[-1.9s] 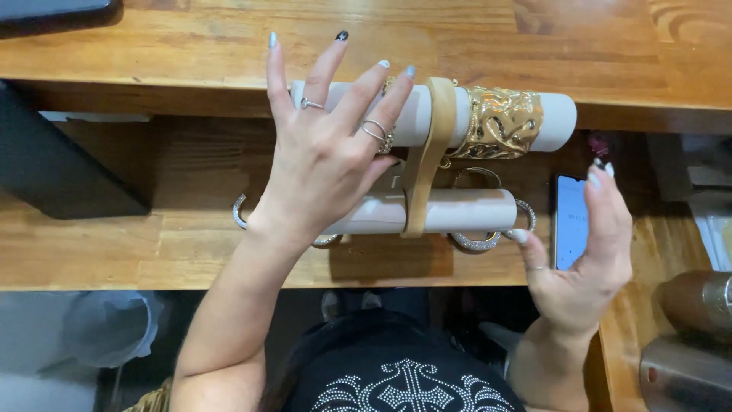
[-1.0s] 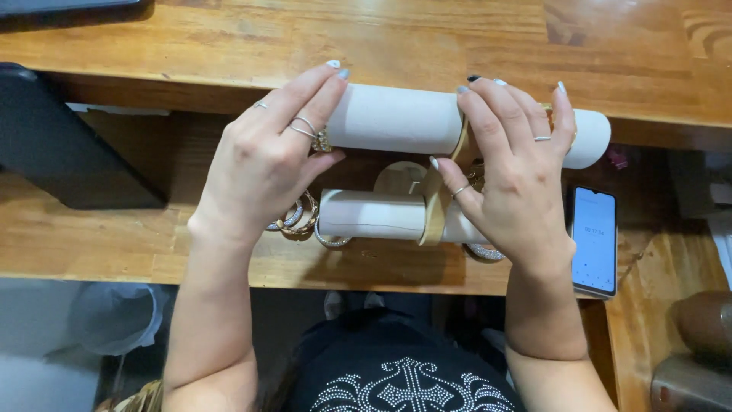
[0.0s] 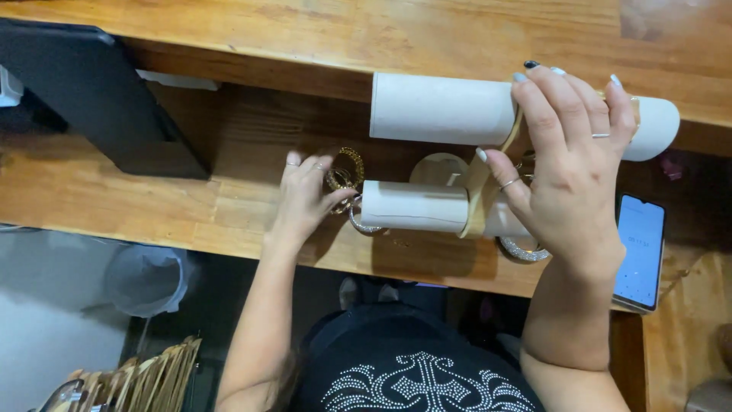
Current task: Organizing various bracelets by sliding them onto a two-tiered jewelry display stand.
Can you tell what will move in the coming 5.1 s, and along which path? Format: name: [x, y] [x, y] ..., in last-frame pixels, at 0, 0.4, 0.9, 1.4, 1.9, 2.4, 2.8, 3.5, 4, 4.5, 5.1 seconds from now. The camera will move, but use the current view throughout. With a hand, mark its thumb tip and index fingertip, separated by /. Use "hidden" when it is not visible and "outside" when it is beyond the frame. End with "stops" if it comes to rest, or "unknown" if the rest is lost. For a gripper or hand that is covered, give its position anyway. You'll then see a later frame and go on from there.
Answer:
wide hammered gold cuff: [601, 128] [601, 128] [589, 133] [708, 178] [603, 201] [601, 190] stops
thin gold bow bangle: [573, 139] [573, 139] [573, 139] [573, 139] [573, 139] [573, 139] [634, 148] [708, 158] [556, 303] [462, 303] [340, 199]
left hand: [354, 193]/[332, 163] [350, 178]/[332, 142] [397, 230]/[401, 191] [371, 218]/[394, 184] [382, 221]/[390, 192] [368, 223]/[385, 193] [367, 221]/[385, 193] [367, 221]/[385, 191] [468, 305]/[465, 295] [453, 311]/[455, 298] [356, 227]/[339, 179]
right hand: [488, 142]/[518, 88] [483, 164]/[537, 82] [561, 165]/[592, 98] [646, 183]/outside [581, 200]/[632, 171] [597, 207]/[719, 180] [563, 152]/[557, 85] [664, 185]/outside [586, 353]/[543, 248] [504, 350]/[475, 252] [521, 243]/[548, 210]

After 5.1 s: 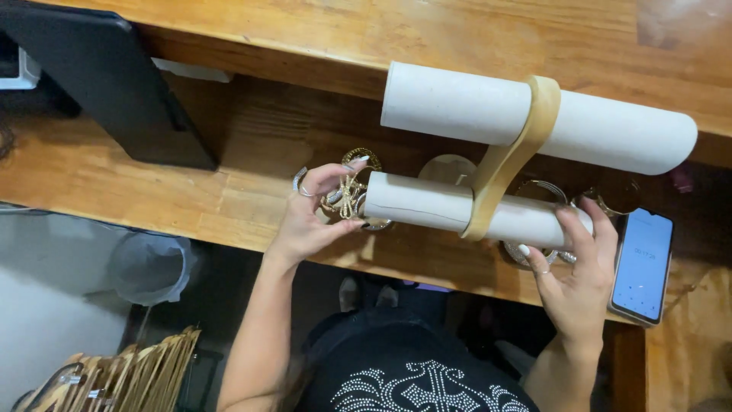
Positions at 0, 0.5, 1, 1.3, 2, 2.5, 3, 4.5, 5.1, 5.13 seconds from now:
wide hammered gold cuff: [611, 197] [611, 197] [611, 197] [611, 197] [625, 199] [614, 233] [589, 229] [520, 215] [551, 220] [551, 220]
thin gold bow bangle: [350, 193] [418, 210] [463, 215] [470, 214] stops
left hand: [365, 222]/[350, 173] [405, 220]/[425, 187] [440, 216]/[472, 190] [426, 242]/[448, 183] [366, 218]/[371, 183] [368, 213]/[372, 184] [366, 214]/[371, 186] [340, 208]/[341, 201] [312, 207]/[318, 204] [315, 220]/[323, 213]
right hand: [531, 246]/[560, 213] [531, 243]/[555, 214] [530, 243]/[556, 214] [552, 259]/[609, 209] [636, 205]/[644, 211] [639, 236]/[640, 244] [592, 241]/[603, 198] [500, 246]/[527, 202] [527, 268]/[576, 236] [541, 273]/[583, 247]

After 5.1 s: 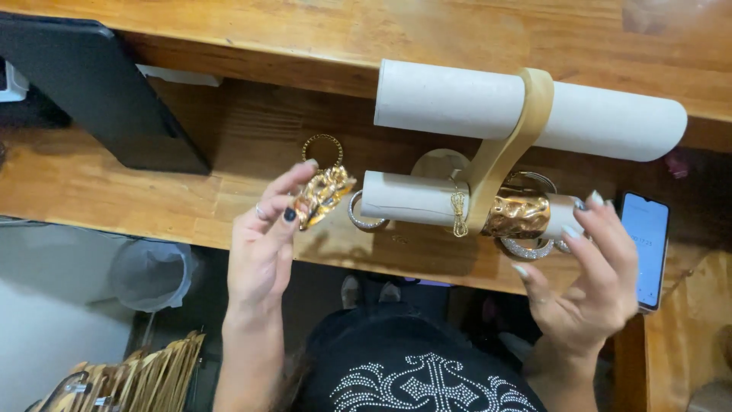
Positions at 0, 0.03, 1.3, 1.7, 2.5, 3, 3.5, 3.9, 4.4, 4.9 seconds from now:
gold chain-link bangle: [324, 196] [326, 204] [408, 274] [403, 229] [415, 211] [415, 218] [419, 213] [421, 203] stops
silver beaded crystal bracelet: [564, 240] [564, 240] [564, 240] [564, 240] [564, 240] [564, 240] [564, 240] [571, 238] [576, 236] [583, 220]
left hand: [300, 213]/[306, 209] [303, 225]/[311, 217] [403, 294]/[373, 289] [411, 250]/[373, 258] [414, 230]/[401, 237] [405, 238]/[406, 237] [405, 289]/[395, 243] [407, 247]/[396, 187] [390, 224]/[402, 187] [390, 224]/[399, 185]
right hand: [517, 264]/[564, 231] [531, 269]/[571, 242] [433, 237]/[417, 221] [421, 188]/[398, 182] [440, 186]/[411, 173] [396, 235]/[404, 179] [395, 229]/[406, 174] [576, 256]/[567, 239] [573, 254]/[568, 241] [600, 237]/[595, 232]

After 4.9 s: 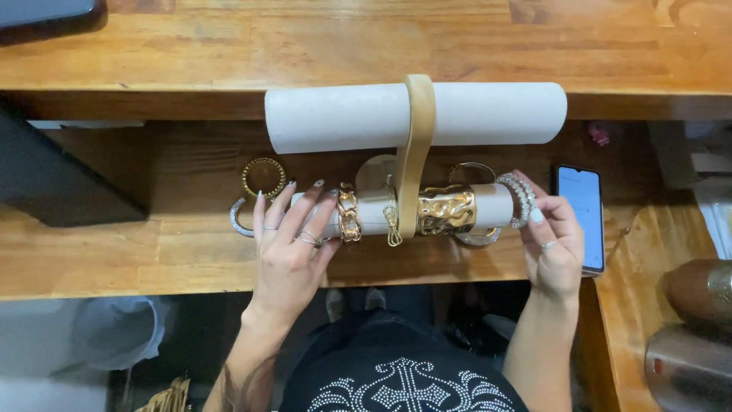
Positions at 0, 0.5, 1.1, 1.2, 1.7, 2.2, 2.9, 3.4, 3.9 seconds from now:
silver beaded crystal bracelet: [517, 200] [505, 208] [487, 207] stops
flat multi-row rhinestone bracelet: [317, 228] [317, 228] [317, 228] [317, 228] [319, 230] [209, 166] [288, 118] [348, 120] [340, 118]
left hand: [338, 236]/[335, 198] [336, 235]/[334, 197] [342, 236]/[329, 191] [332, 245]/[278, 180] [327, 247]/[320, 240] [210, 185]/[198, 183] [295, 148]/[274, 116] [348, 158]/[345, 84] [339, 158]/[334, 78]
right hand: [536, 214]/[532, 210] [490, 229]/[506, 181] [489, 235]/[515, 156] [530, 230]/[541, 160] [567, 233]/[595, 208] [510, 205]/[589, 128] [417, 155]/[415, 103] [445, 157]/[453, 107] [497, 195]/[492, 182]

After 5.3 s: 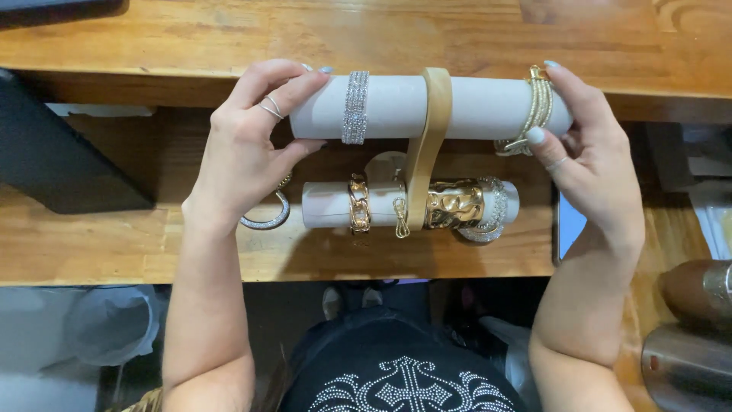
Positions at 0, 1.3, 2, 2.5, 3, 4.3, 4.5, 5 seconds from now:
gold beaded rhinestone bracelet: [281, 179] [281, 170] [297, 105] [354, 112] [346, 110] stops
gold rope knot bracelet: [533, 112] [478, 115] stops
silver pavé open cuff: [264, 212] [264, 212] [264, 212] [264, 212] [264, 212] [578, 195] [597, 117] [559, 107]
left hand: [320, 134]/[324, 76] [288, 180]/[271, 164] [314, 136]/[281, 68] [362, 151]/[357, 77] [285, 228]/[237, 160] [385, 312]/[343, 192] [278, 147]/[240, 95] [314, 128]/[302, 75]
right hand: [533, 131]/[549, 72] [538, 203]/[570, 137] [506, 138]/[523, 98] [508, 138]/[516, 99] [511, 164]/[548, 98] [536, 254]/[607, 146] [567, 158]/[638, 65] [552, 159]/[579, 58]

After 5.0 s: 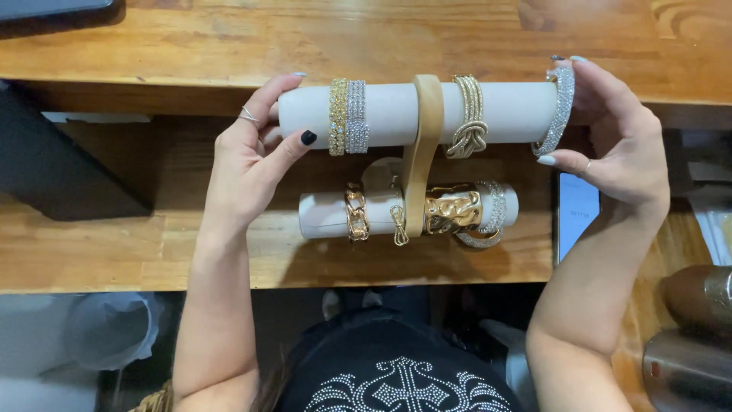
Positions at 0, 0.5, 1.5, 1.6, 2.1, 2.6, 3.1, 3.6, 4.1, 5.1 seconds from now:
silver pavé open cuff: [557, 111] [562, 126] [561, 127] [561, 128] [580, 129] [570, 123] [564, 126] [564, 113] [569, 121] [558, 111]
right hand: [550, 164]/[577, 63] [552, 177]/[575, 76] [547, 187]/[583, 86] [541, 185]/[586, 91] [553, 192]/[610, 98] [545, 187]/[597, 70] [541, 185]/[583, 78] [537, 123]/[571, 85] [536, 135]/[591, 88] [552, 132]/[568, 88]

